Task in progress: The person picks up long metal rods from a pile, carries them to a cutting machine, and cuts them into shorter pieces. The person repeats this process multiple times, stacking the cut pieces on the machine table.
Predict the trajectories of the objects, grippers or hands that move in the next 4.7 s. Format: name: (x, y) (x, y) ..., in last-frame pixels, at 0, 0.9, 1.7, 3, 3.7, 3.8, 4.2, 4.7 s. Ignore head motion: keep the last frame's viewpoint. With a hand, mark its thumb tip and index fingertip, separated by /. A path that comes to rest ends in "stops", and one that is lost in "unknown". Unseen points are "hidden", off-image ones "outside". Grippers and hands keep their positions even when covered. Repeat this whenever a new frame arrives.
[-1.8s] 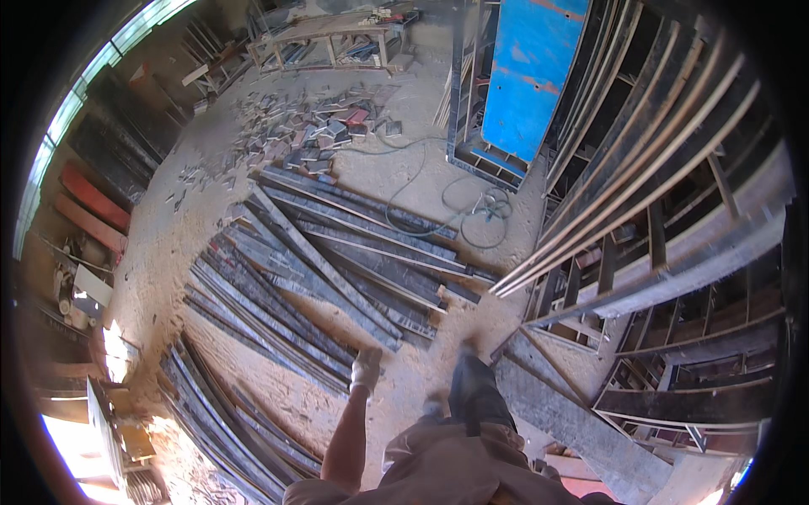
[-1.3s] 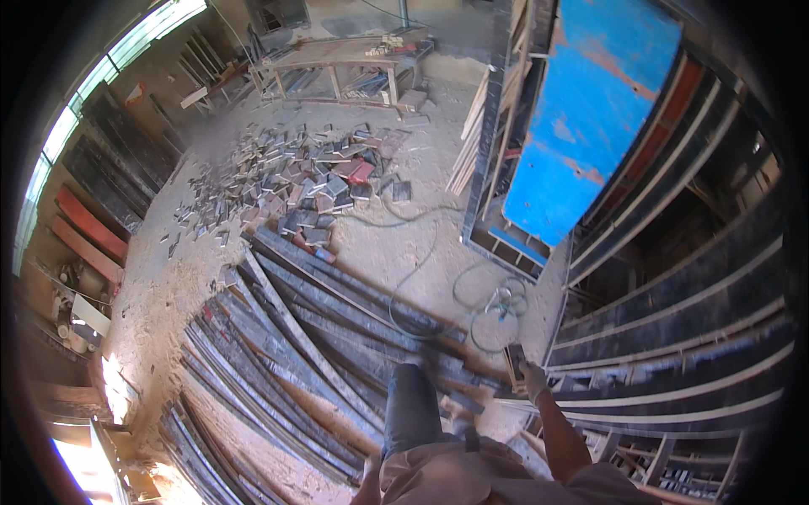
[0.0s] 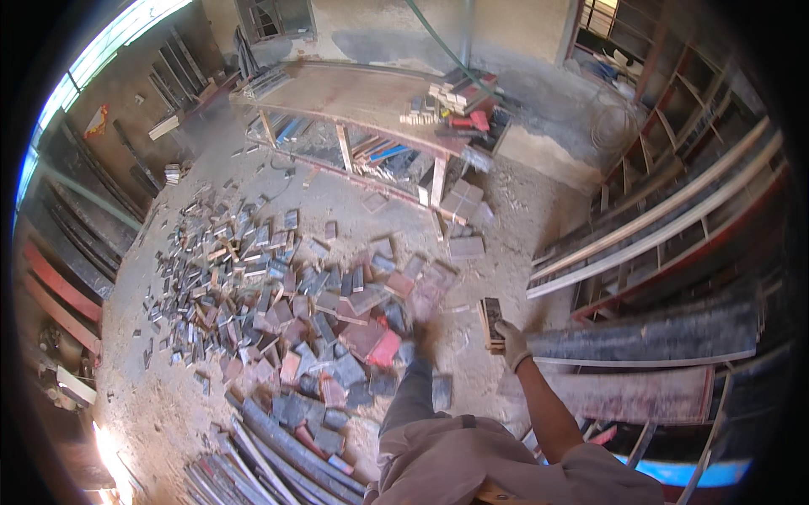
small stack of short plywood pieces: (492, 324) (427, 164) hidden hidden hidden hidden hidden hidden
left hand: (384, 468)/(383, 471) (431, 357)/(434, 365) (494, 423)/(495, 421) outside outside outside unknown
right hand: (495, 324)/(488, 325) (429, 159)/(432, 156) (400, 302)/(400, 300) outside outside outside outside outside

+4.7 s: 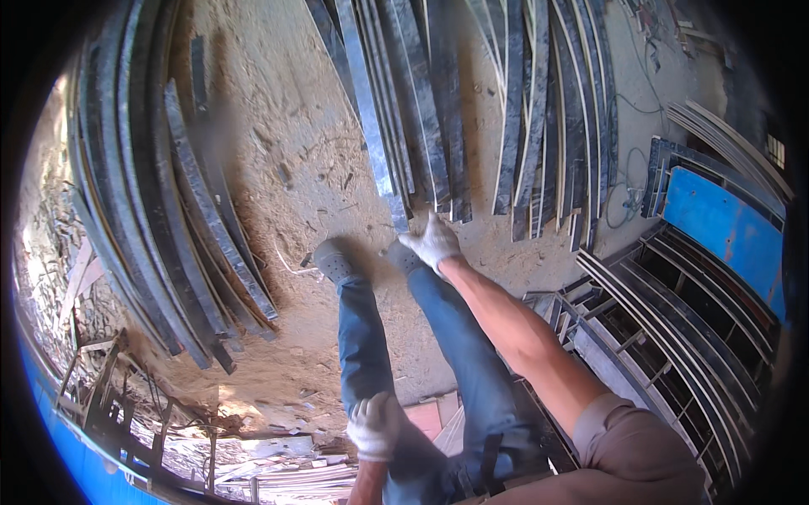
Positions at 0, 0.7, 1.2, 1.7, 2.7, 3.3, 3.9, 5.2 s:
bundle of long dark-faced plywood strips: (377, 82) (343, 91) (259, 66) outside hidden (526, 480) outside (169, 478)
left hand: (390, 401)/(385, 397) (374, 389)/(347, 367) (320, 399)/(332, 335) (233, 301)/(240, 251) (442, 295)/(460, 262) (519, 419)/(532, 395) outside (164, 487)/(161, 480)
right hand: (401, 236)/(437, 208) (360, 216)/(386, 206) (324, 285)/(401, 187) (271, 244)/(322, 160) outside/(540, 460) (508, 475)/(532, 447) (501, 439)/(509, 432) (99, 457)/(85, 455)

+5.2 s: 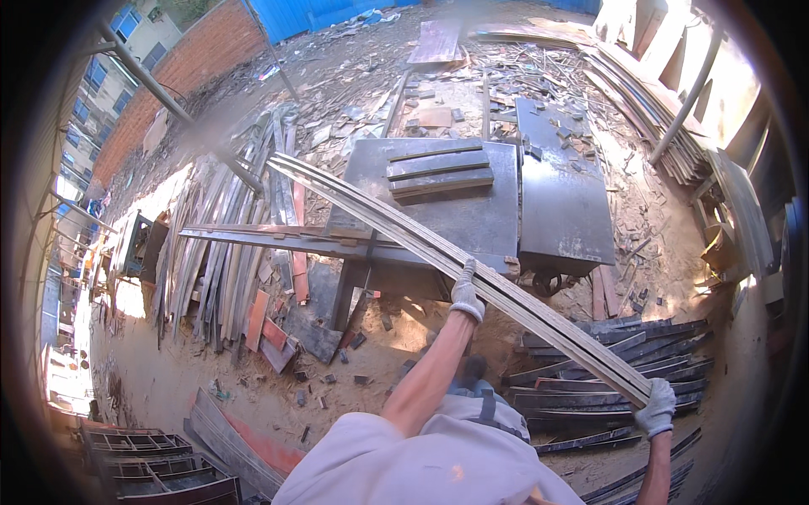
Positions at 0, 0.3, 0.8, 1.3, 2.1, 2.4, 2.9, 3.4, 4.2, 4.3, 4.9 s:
bundle of long dark-faced plywood strips: (458, 264) (452, 237) (421, 224) (417, 229) (418, 231) (415, 230) (433, 218) (408, 213) (410, 214) (401, 222) (409, 221)
left hand: (469, 259)/(474, 262) (445, 228)/(458, 230) (391, 208)/(405, 225) (387, 213)/(401, 225) (391, 222)/(395, 227) (394, 221)/(396, 223) (463, 244)/(457, 196) (433, 242)/(441, 218) (434, 243)/(442, 221) (435, 246)/(444, 224) (440, 249)/(448, 226)
right hand: (634, 406)/(649, 386) (668, 327)/(674, 304) (670, 276)/(671, 254) (669, 283)/(668, 263) (669, 288)/(666, 272) (669, 291)/(666, 274) (594, 256)/(589, 242) (503, 241)/(518, 217) (514, 242)/(521, 231) (512, 244)/(524, 230) (479, 247)/(481, 233)

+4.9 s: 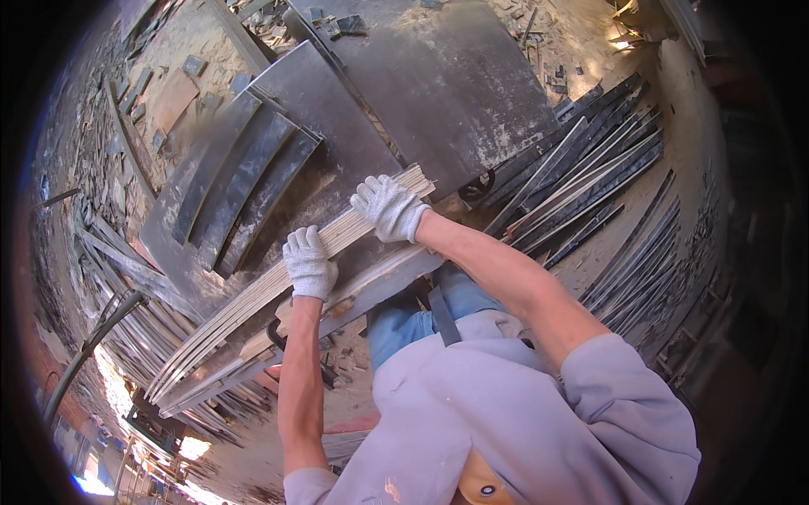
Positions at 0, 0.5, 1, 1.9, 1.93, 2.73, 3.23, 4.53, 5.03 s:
bundle of long dark-faced plywood strips: (278, 278) (279, 281) (217, 326) (216, 308) (217, 308) (220, 305) (221, 305) (217, 307) (266, 267)
left hand: (332, 255)/(314, 228) (336, 255)/(317, 229) (332, 228)/(323, 220) (338, 215)/(323, 197) (338, 215)/(323, 198) (342, 213)/(324, 198) (341, 214)/(325, 199) (325, 223)/(312, 209) (329, 220)/(310, 207)
right hand: (372, 223)/(358, 200) (374, 227)/(364, 204) (373, 210)/(367, 192) (373, 187)/(358, 159) (373, 188)/(358, 159) (375, 188)/(356, 159) (375, 190)/(354, 162) (357, 198)/(346, 179) (354, 203)/(347, 181)

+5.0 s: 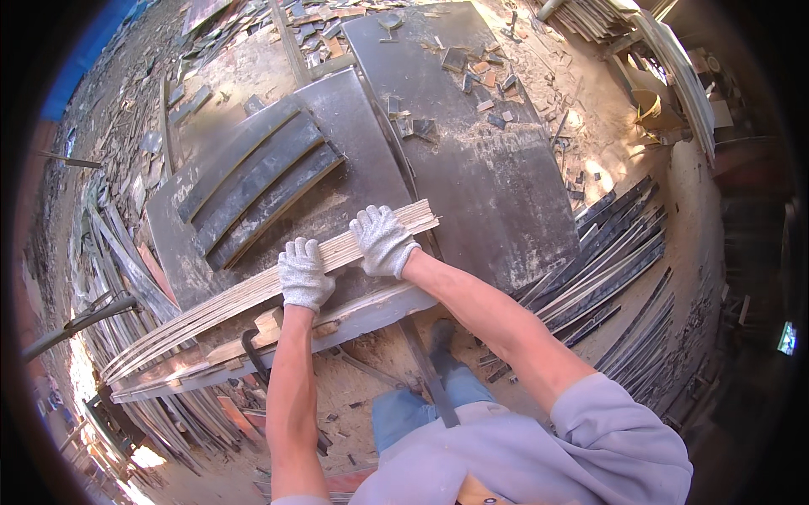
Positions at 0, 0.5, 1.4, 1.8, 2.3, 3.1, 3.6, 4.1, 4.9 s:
bundle of long dark-faced plywood strips: (250, 290) (254, 283) (248, 279) (229, 299) (250, 288) (182, 340) (58, 336) (590, 333) (544, 233)
left hand: (333, 270)/(316, 247) (334, 265)/(310, 242) (331, 253)/(306, 233) (336, 265)/(324, 245) (323, 264)/(262, 280) (227, 434)/(275, 385) outside/(275, 487) (515, 420)/(430, 378) (354, 322)/(342, 285)
right hand: (363, 256)/(361, 230) (359, 249)/(358, 226) (356, 236)/(355, 208) (369, 261)/(368, 224) (489, 194)/(486, 141) (579, 379)/(600, 345) unknown

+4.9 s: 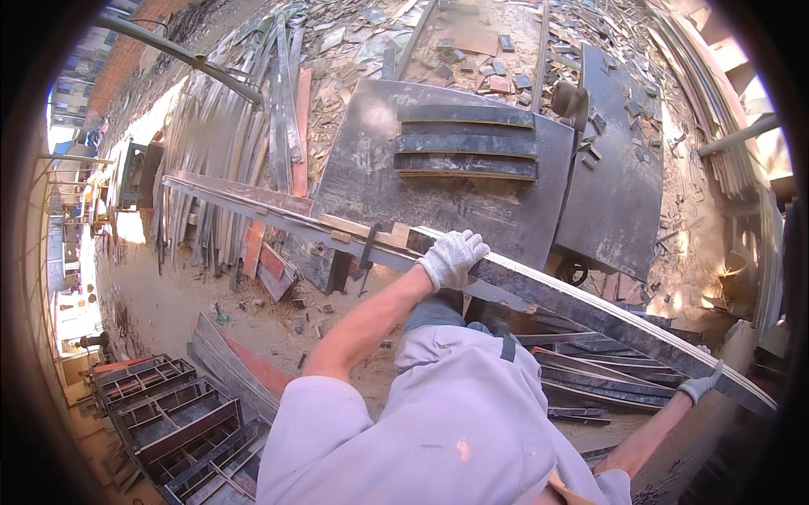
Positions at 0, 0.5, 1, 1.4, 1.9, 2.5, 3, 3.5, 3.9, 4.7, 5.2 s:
bundle of long dark-faced plywood strips: (594, 314) (593, 302) (571, 305) (560, 307) (561, 300) (545, 281) (530, 267) (534, 269) (549, 279) (551, 277) (561, 277)
left hand: (472, 274)/(485, 251) (483, 277)/(480, 249) (480, 276)/(482, 255) (478, 269)/(473, 260) (475, 257)/(471, 252) (483, 250)/(473, 248) (486, 246)/(477, 243) (487, 248)/(478, 243) (487, 247)/(477, 244) (474, 242)/(468, 239) (472, 238)/(467, 233)
right hand: (720, 360)/(711, 348) (715, 331)/(702, 323) (674, 330)/(660, 326) (665, 329)/(652, 327) (656, 322)/(641, 324) (597, 308)/(597, 296) (594, 298)/(599, 293) (595, 299)/(598, 297) (595, 306)/(596, 293) (589, 291)/(588, 282) (589, 291)/(590, 279)

